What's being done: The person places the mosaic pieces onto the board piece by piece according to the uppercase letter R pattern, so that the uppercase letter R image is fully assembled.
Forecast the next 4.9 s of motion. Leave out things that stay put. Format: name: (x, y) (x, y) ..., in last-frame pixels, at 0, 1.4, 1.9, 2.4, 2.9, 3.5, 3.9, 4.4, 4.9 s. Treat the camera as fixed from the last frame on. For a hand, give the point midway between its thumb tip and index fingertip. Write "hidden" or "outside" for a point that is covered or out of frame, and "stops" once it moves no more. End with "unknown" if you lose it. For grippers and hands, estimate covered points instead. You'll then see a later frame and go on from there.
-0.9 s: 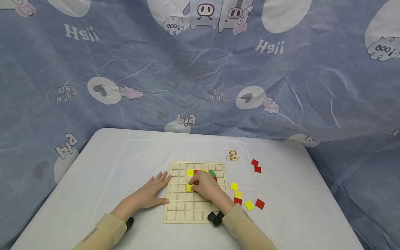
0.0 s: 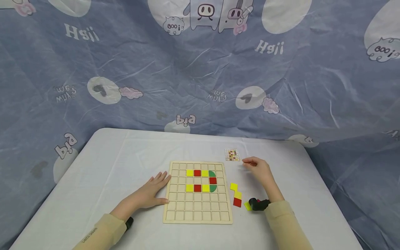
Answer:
red square tile: hidden (240, 171) (208, 175) (190, 179) stops
right hand: (247, 163) (244, 171) (212, 174) (195, 178) (195, 179) (224, 172) (251, 182) (261, 200) (262, 204)

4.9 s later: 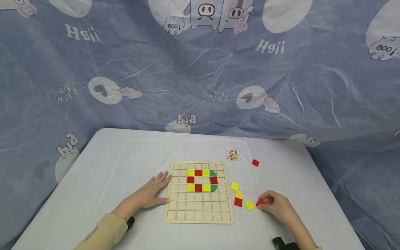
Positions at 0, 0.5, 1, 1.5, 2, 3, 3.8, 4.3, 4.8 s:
red square tile: (261, 202) (244, 195) (204, 194) (190, 196) stops
yellow square tile: (239, 195) (239, 195) (239, 195) (239, 195) (239, 195) (239, 195) (239, 195) (234, 191) (204, 196)
right hand: (263, 204) (247, 196) (208, 193) (195, 195) (195, 196) (241, 186) (244, 197) (238, 193) (211, 195)

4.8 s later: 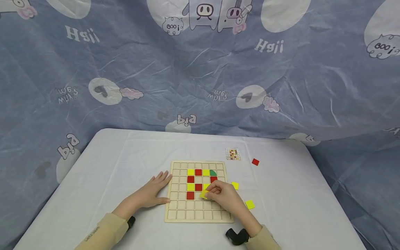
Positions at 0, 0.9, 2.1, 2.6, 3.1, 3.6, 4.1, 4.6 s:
yellow square tile: (204, 195) (190, 205) stops
red square tile: (238, 202) (238, 202) (238, 202) (238, 201) (238, 202) (234, 199) (209, 200) (189, 212)
right hand: (211, 195) (195, 204) (231, 195) (241, 203) (242, 204) (238, 198) (213, 199) (194, 212)

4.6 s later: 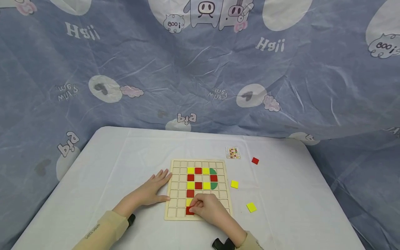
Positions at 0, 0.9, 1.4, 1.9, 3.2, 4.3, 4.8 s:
yellow square tile: (234, 184) (234, 184) (234, 184) (234, 184) (220, 181) (198, 194) (199, 194)
right hand: (194, 210) (194, 212) (201, 204) (237, 182) (226, 182) (203, 193) (211, 184)

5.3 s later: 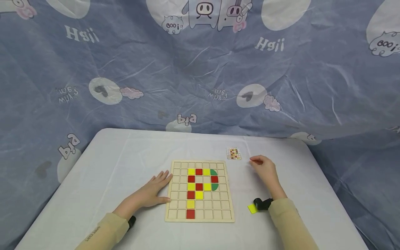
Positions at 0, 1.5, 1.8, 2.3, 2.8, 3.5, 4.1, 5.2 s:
red square tile: (257, 162) (248, 163) (229, 175) (211, 200) (208, 205) stops
yellow square tile: (252, 208) (252, 208) (252, 208) (252, 208) (252, 208) (252, 208) (252, 208) (237, 204)
right hand: (254, 161) (252, 163) (233, 176) (214, 200) (211, 204) (216, 200) (254, 204) (241, 205)

